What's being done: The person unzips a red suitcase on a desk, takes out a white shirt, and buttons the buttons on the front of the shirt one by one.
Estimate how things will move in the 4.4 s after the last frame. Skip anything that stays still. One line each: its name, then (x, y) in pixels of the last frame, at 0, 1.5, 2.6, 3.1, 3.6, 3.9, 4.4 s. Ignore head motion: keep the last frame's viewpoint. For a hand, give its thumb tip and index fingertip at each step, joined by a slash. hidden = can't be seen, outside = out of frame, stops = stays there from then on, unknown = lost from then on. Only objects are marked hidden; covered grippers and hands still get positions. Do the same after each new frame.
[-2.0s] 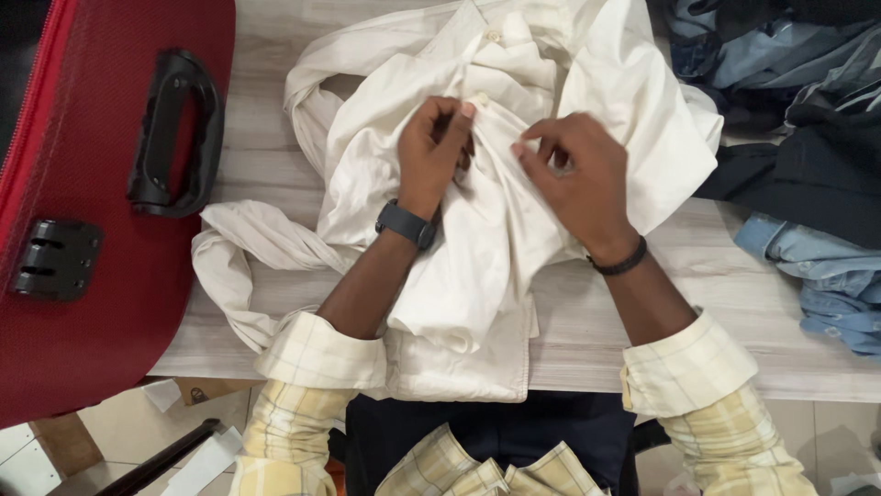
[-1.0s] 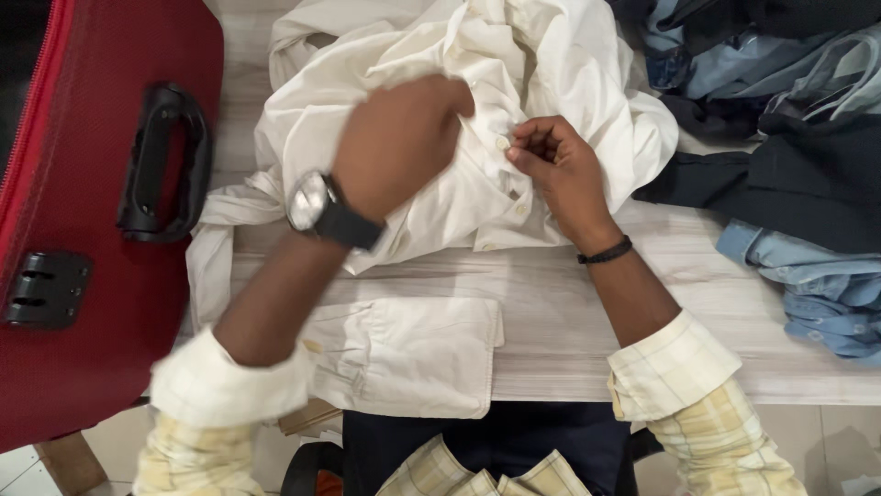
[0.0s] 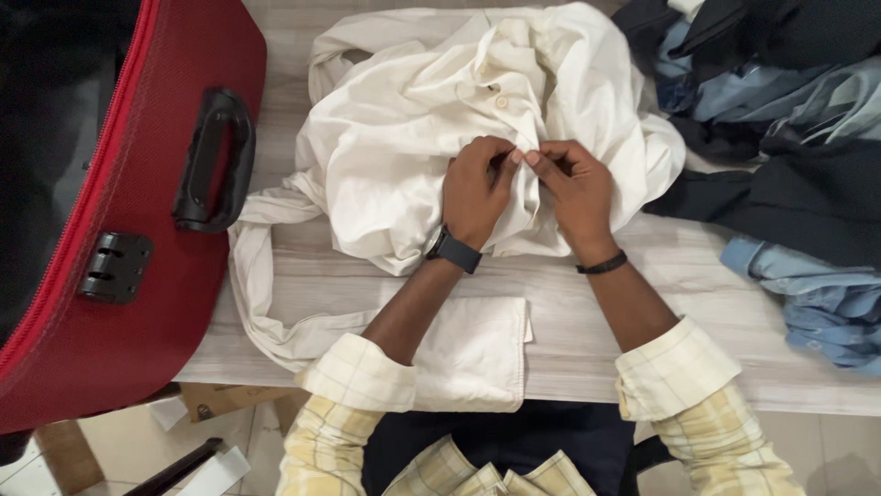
white button-up shirt: (479, 131) (493, 126) stops

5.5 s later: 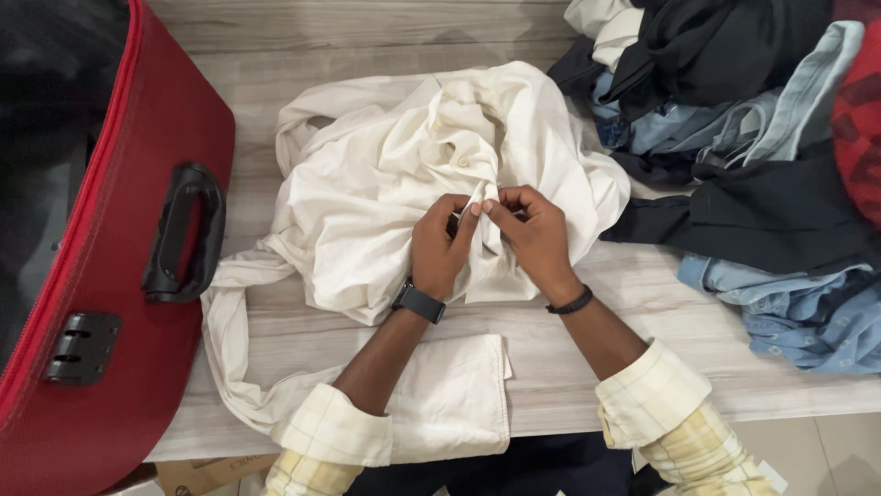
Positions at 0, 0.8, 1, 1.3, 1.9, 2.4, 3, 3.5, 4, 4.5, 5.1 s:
white button-up shirt: (450, 179) (450, 181) (453, 182) (449, 179) (447, 179) (448, 178) (449, 177) (450, 178) (444, 165) stops
left hand: (477, 206)/(472, 208) (474, 211)/(476, 208) (471, 209)/(479, 211) (475, 207)/(477, 219) (469, 204)/(474, 207) (466, 206)/(470, 202) (469, 207)/(477, 207) (470, 210)/(472, 209) (450, 180)/(452, 176) (454, 212)/(442, 204) (484, 216)/(475, 218)
right hand: (488, 204)/(489, 204) (483, 222)/(484, 207) (477, 220)/(486, 206) (476, 217)/(487, 205) (482, 215)/(485, 201) (476, 217)/(488, 199) (476, 222)/(485, 208) (481, 217)/(486, 208) (466, 229)/(491, 225) (481, 210)/(490, 209) (500, 196)/(505, 189)

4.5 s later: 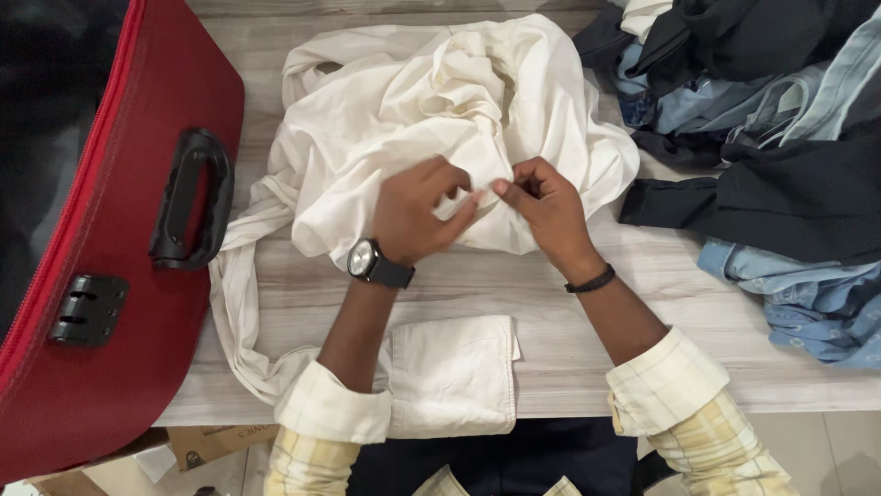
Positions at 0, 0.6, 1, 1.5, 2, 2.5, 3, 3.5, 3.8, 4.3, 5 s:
left hand: (470, 188)/(457, 179) (500, 194)/(490, 196) (494, 190)/(492, 191) (491, 192)/(488, 181) (495, 191)/(491, 182) (493, 190)/(486, 182) (492, 192)/(487, 182) (491, 192)/(487, 183) (490, 193)/(487, 183) (489, 190)/(484, 185) (484, 186)/(478, 185)
right hand: (497, 187)/(507, 186) (518, 173)/(523, 167) (508, 184)/(510, 180) (507, 189)/(504, 192) (513, 182)/(503, 183) (507, 187)/(503, 181) (514, 181)/(503, 181) (513, 178)/(505, 177) (510, 184)/(499, 185) (505, 186)/(494, 194) (505, 187)/(500, 181)

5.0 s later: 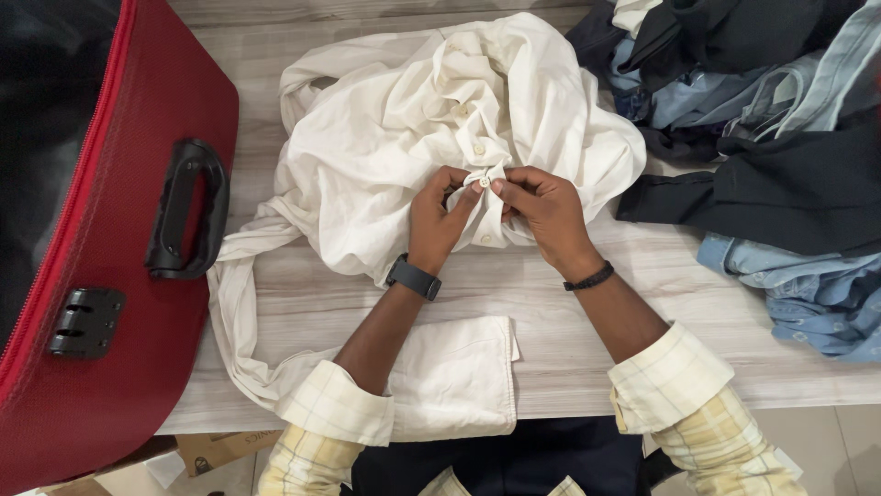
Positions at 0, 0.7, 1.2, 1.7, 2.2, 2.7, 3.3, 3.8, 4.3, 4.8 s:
left hand: (479, 184)/(472, 184) (478, 184)/(470, 185) (477, 192)/(475, 187) (480, 188)/(481, 199) (481, 189)/(480, 187) (461, 172)/(459, 139) (465, 209)/(472, 159) (443, 200)/(470, 166) (421, 195)/(433, 180) (409, 159)/(396, 129)
right hand: (499, 185)/(494, 179) (511, 177)/(496, 179) (490, 198)/(489, 179) (484, 197)/(484, 179) (497, 188)/(495, 178) (463, 224)/(493, 213) (492, 209)/(492, 194) (588, 167)/(575, 170) (501, 186)/(510, 180) (511, 174)/(515, 165)

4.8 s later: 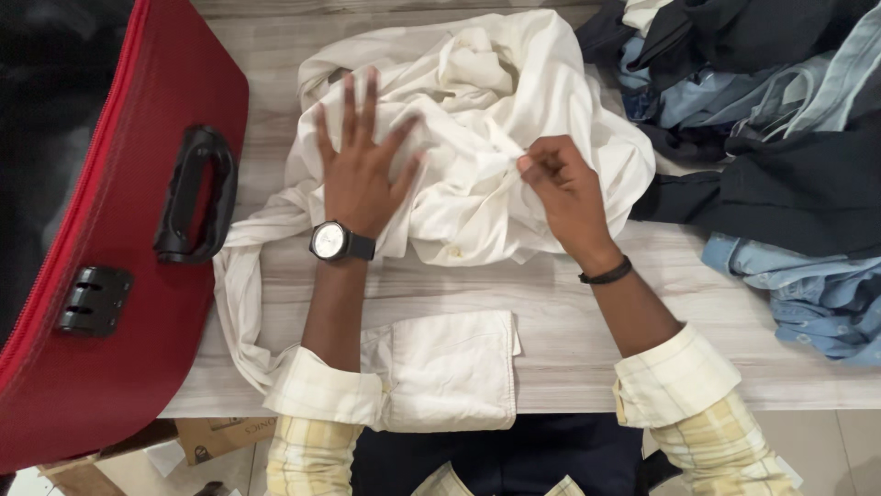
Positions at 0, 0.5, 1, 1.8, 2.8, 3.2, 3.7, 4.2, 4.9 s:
left hand: (417, 153)/(405, 123) (499, 188)/(484, 185) (490, 191)/(487, 186) (490, 198)/(485, 191) (495, 198)/(490, 190) (485, 207)/(493, 199) (493, 193)/(482, 185) (495, 199)/(488, 195) (483, 188)/(479, 184)
right hand: (518, 170)/(522, 161) (511, 190)/(512, 178) (506, 186)/(508, 178) (504, 190)/(500, 185) (511, 181)/(502, 183) (508, 182)/(499, 189) (507, 181)/(515, 169) (503, 189)/(507, 175) (495, 191)/(500, 168)

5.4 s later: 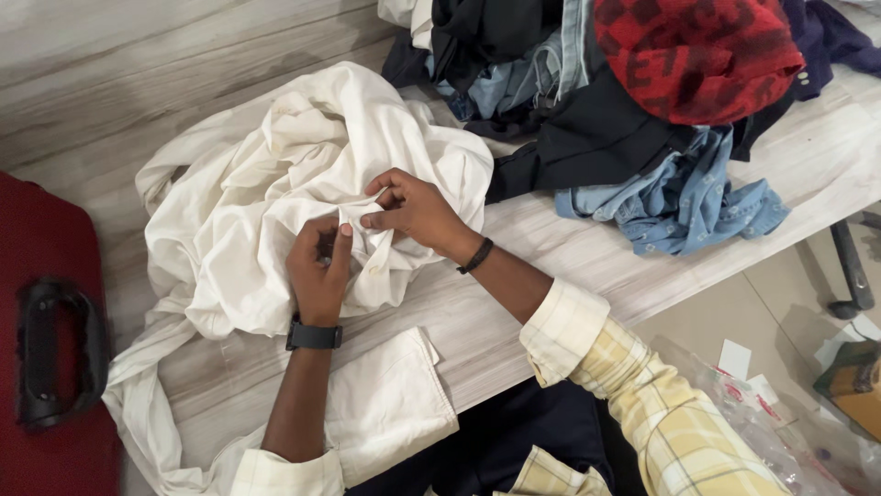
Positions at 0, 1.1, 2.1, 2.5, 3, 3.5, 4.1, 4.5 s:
left hand: (347, 228)/(342, 227) (344, 223)/(338, 222) (343, 223)/(339, 224) (348, 227)/(348, 225) (352, 225)/(356, 220) (346, 224)/(351, 219) (343, 220)/(348, 217) (353, 226)/(361, 226)
right hand: (364, 224)/(363, 195) (361, 223)/(364, 175) (360, 214)/(364, 181) (363, 222)/(361, 181) (349, 231)/(352, 190) (359, 223)/(365, 187) (358, 225)/(359, 201) (362, 228)/(352, 211)

